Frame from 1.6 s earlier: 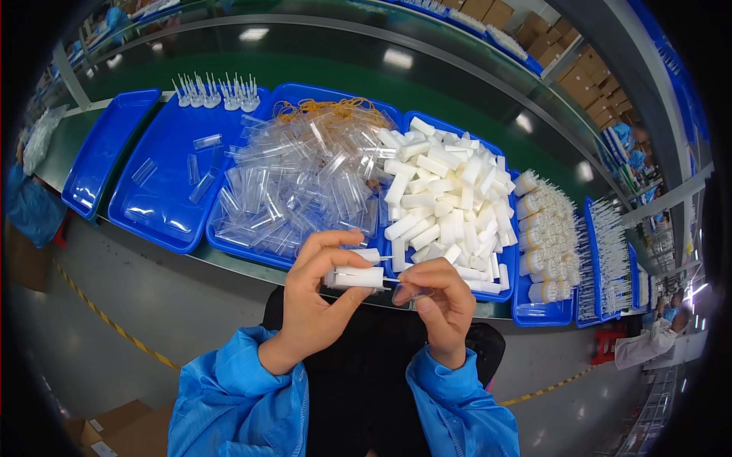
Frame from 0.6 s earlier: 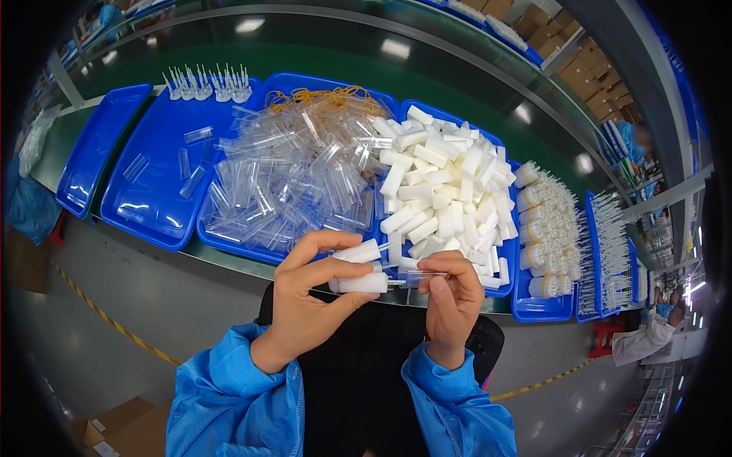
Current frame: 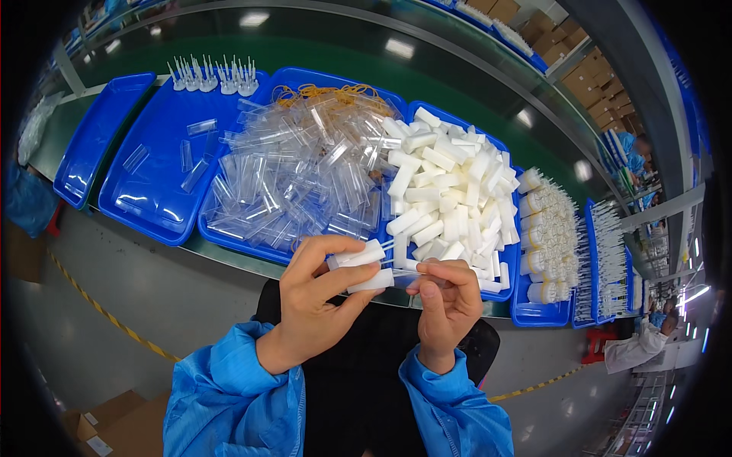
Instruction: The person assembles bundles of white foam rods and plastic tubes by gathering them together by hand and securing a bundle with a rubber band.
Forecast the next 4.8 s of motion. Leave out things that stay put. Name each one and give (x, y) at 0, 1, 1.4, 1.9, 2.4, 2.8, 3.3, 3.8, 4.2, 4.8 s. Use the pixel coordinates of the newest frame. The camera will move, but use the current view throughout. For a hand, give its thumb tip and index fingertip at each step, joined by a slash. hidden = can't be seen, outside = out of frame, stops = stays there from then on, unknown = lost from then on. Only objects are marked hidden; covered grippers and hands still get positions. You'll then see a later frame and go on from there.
bundle of white foam rods and clear tubes on a pronged holder: (364, 267) (393, 261) (372, 255) (307, 247) (337, 254) (349, 265) (353, 273) (355, 271) (359, 270) (388, 260)
clear plastic tube: hidden hidden hidden (369, 196) (396, 271) (404, 289) (416, 278) (408, 281) (408, 275) hidden
left hand: (374, 287)/(375, 268) (384, 287)/(381, 250) (371, 279)/(356, 240) (318, 273)/(287, 240) (335, 273)/(323, 250) (353, 280)/(348, 252) (357, 287)/(362, 264) (361, 286)/(369, 268) (366, 284)/(374, 268) (379, 278)/(378, 243)
right hand: (422, 286)/(430, 265) (361, 286)/(425, 230) (352, 281)/(391, 230) (356, 199)/(367, 173) (381, 287)/(385, 255) (393, 297)/(399, 270) (416, 286)/(427, 265) (401, 286)/(413, 269) (399, 278)/(410, 261) (351, 282)/(433, 229)

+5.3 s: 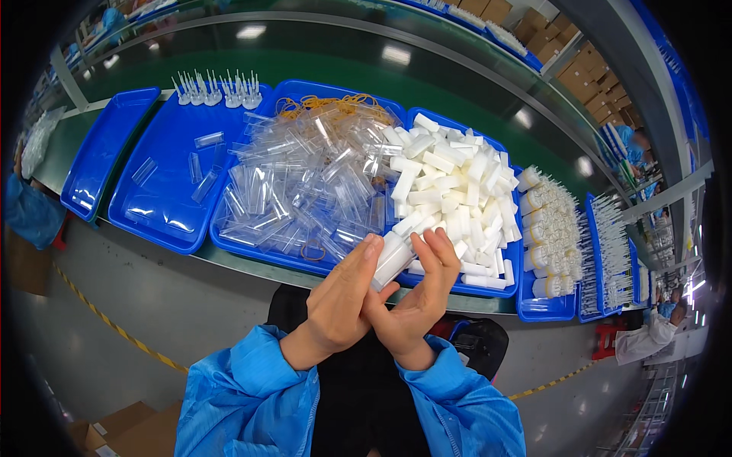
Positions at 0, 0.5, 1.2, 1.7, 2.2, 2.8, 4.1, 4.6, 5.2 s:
bundle of white foam rods and clear tubes on a pronged holder: (392, 259) (353, 250) (354, 263) (370, 262) (364, 266) (365, 266) (385, 262) (398, 262) (408, 281)
clear plastic tube: hidden hidden (420, 219) (425, 286) (429, 278) (413, 276) (415, 260) hidden hidden
left hand: (392, 283)/(373, 244) (356, 275)/(334, 232) (349, 286)/(342, 272) (372, 283)/(366, 260) (371, 282)/(363, 259) (368, 286)/(368, 264) (377, 285)/(384, 254) (394, 285)/(369, 242) (397, 313)/(398, 241)
right hand: (369, 281)/(414, 237) (402, 202)/(424, 158) (455, 214)/(435, 196) (450, 280)/(426, 262) (441, 288)/(424, 268) (434, 279)/(427, 254) (423, 269)/(452, 230) (371, 281)/(425, 237) (406, 314)/(426, 245)

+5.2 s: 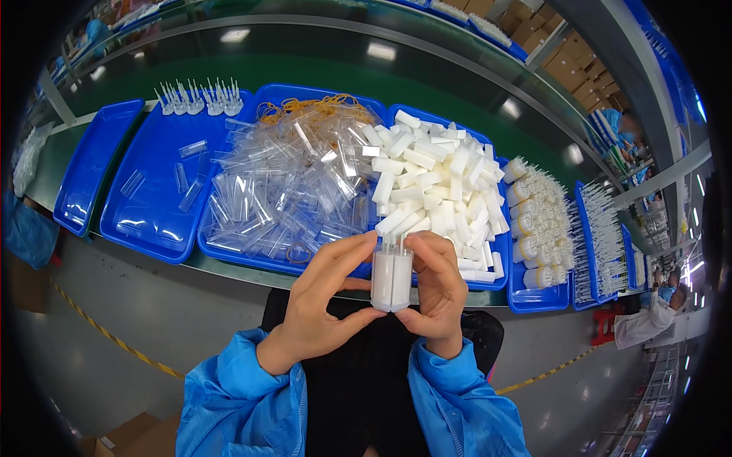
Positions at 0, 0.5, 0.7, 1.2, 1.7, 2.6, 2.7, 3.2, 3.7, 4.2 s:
bundle of white foam rods and clear tubes on a pronged holder: (391, 278) (388, 285) (394, 270) (384, 270) (360, 269) (320, 281) (321, 280) (372, 303) (326, 292) (329, 280)
yellow rubber band: hidden hidden hidden hidden hidden hidden hidden hidden (343, 106) (358, 99)
left hand: (383, 310)/(379, 238) (379, 309)/(389, 251) (366, 284)/(377, 261) (361, 279)/(367, 221) (330, 269)/(367, 231) (343, 301)/(337, 247) (337, 298)/(330, 248) (383, 332)/(393, 276) (347, 319)/(347, 264) (347, 308)/(351, 253)
right hand: (393, 310)/(408, 241) (385, 313)/(404, 251) (407, 309)/(435, 225) (380, 296)/(412, 249) (366, 315)/(420, 263) (438, 297)/(451, 246) (445, 295)/(452, 254) (532, 231)/(530, 219) (360, 103)/(347, 101) (361, 94)/(366, 95)

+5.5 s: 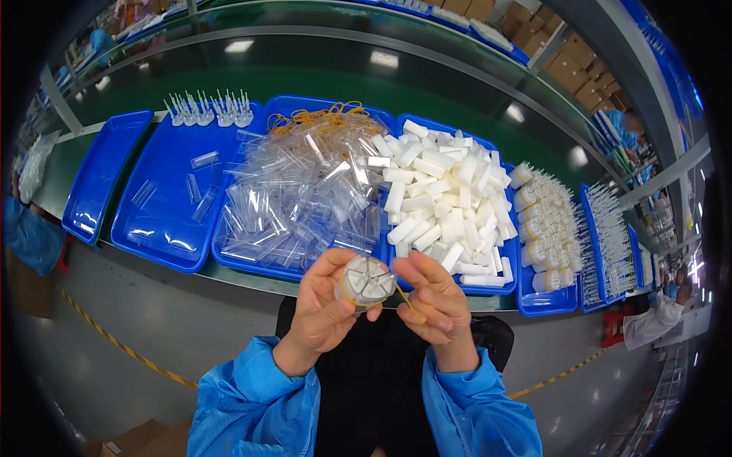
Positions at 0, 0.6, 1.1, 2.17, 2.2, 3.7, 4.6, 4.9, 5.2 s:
bundle of white foam rods and clear tubes on a pronged holder: (366, 282) (362, 281) (416, 306) (566, 281) (566, 281) hidden hidden hidden hidden
yellow rubber band: (404, 297) (371, 280) (397, 306) hidden hidden hidden hidden hidden hidden
white pronged plastic holder: (242, 113) (242, 113) (242, 113) (242, 113) (242, 113) (194, 99) (408, 269) stops
white foam rod: hidden hidden hidden hidden hidden (511, 269) (423, 276) (421, 276) (415, 278)
left hand: (348, 309)/(356, 252) (378, 304)/(367, 265) (382, 301)/(405, 277) (240, 229)/(233, 227) (222, 220)/(214, 218) (167, 113)/(167, 111) (386, 286)/(395, 256) (387, 288)/(395, 255) (389, 291)/(401, 253)
right hand: (436, 290)/(416, 254) (418, 309)/(414, 256) (373, 337)/(376, 293) (563, 294)/(568, 290) (552, 292)/(557, 287) (518, 272)/(526, 266) (433, 274)/(444, 268) stops

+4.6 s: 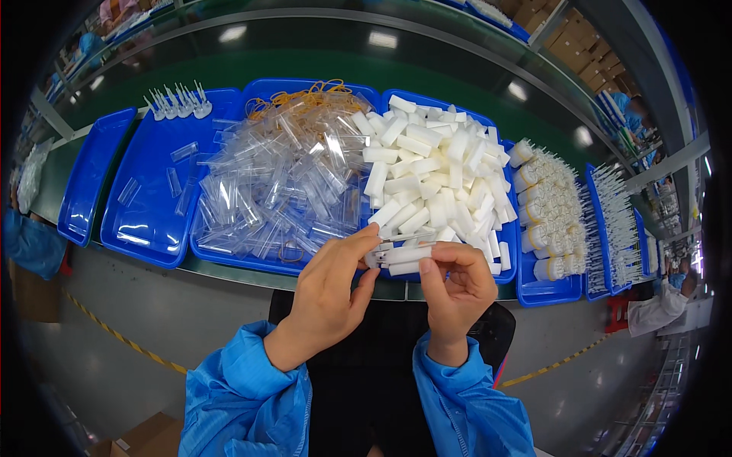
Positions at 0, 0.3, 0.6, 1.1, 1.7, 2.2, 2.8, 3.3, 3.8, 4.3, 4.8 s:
white pronged plastic holder: (391, 254) (391, 254) (392, 259) (396, 266) (396, 279) (401, 263) (396, 268) (400, 275) (409, 290) (399, 259) (395, 254)
white foam rod: (409, 260) (408, 261) (401, 262) (393, 279) (397, 291) (400, 277) hidden hidden hidden hidden hidden
white foam rod: hidden hidden hidden hidden (483, 220) (411, 264) (396, 268) hidden hidden hidden hidden
white foam rod: hidden hidden hidden hidden hidden hidden hidden hidden (467, 189) (420, 280) (399, 257)
left hand: (369, 272)/(376, 238) (370, 274)/(375, 237) (372, 277)/(381, 236) (377, 286)/(390, 249) (378, 277)/(380, 266) (374, 268)/(379, 252) (374, 278)/(378, 249) (375, 289)/(386, 255) (383, 283)/(388, 275) (371, 262)/(374, 253) (364, 255)/(363, 250)
right hand: (421, 259)/(433, 252) (421, 257)/(434, 250) (420, 263)/(431, 250) (399, 295)/(408, 270) (472, 217)/(474, 204) (411, 270)/(422, 253) (415, 280)/(417, 260) (403, 294)/(415, 265) (452, 187)/(465, 161) (433, 277)/(428, 256) (410, 251)/(418, 241)

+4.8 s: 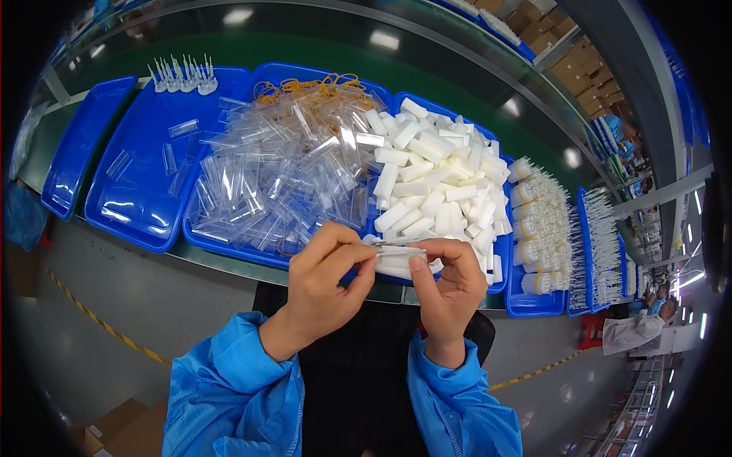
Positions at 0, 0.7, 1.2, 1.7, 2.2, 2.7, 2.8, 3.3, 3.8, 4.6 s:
white pronged plastic holder: (393, 256) (390, 264) (393, 273) (396, 268) (396, 251) (392, 251) (391, 251) (392, 257) (389, 257) (398, 254)
white foam rod: hidden hidden hidden (483, 192) (438, 264) (424, 252) (422, 251) (404, 256) (394, 258) hidden
left hand: (368, 256)/(369, 250) (365, 264)/(371, 257) (365, 286)/(386, 264) (375, 275)/(379, 267) (372, 264)/(377, 250) (368, 262)/(373, 250) (368, 262)/(371, 252) (374, 264)/(371, 262) (366, 267)/(369, 261) (368, 274)/(382, 256)
right hand: (415, 255)/(423, 246) (413, 271)/(417, 258) (459, 249)/(459, 240) (489, 202)/(491, 187) (457, 250)/(458, 234) (424, 256)/(439, 239) (422, 254)/(440, 236) (421, 257)/(431, 249) (410, 263)/(415, 252) (431, 254)/(431, 238)

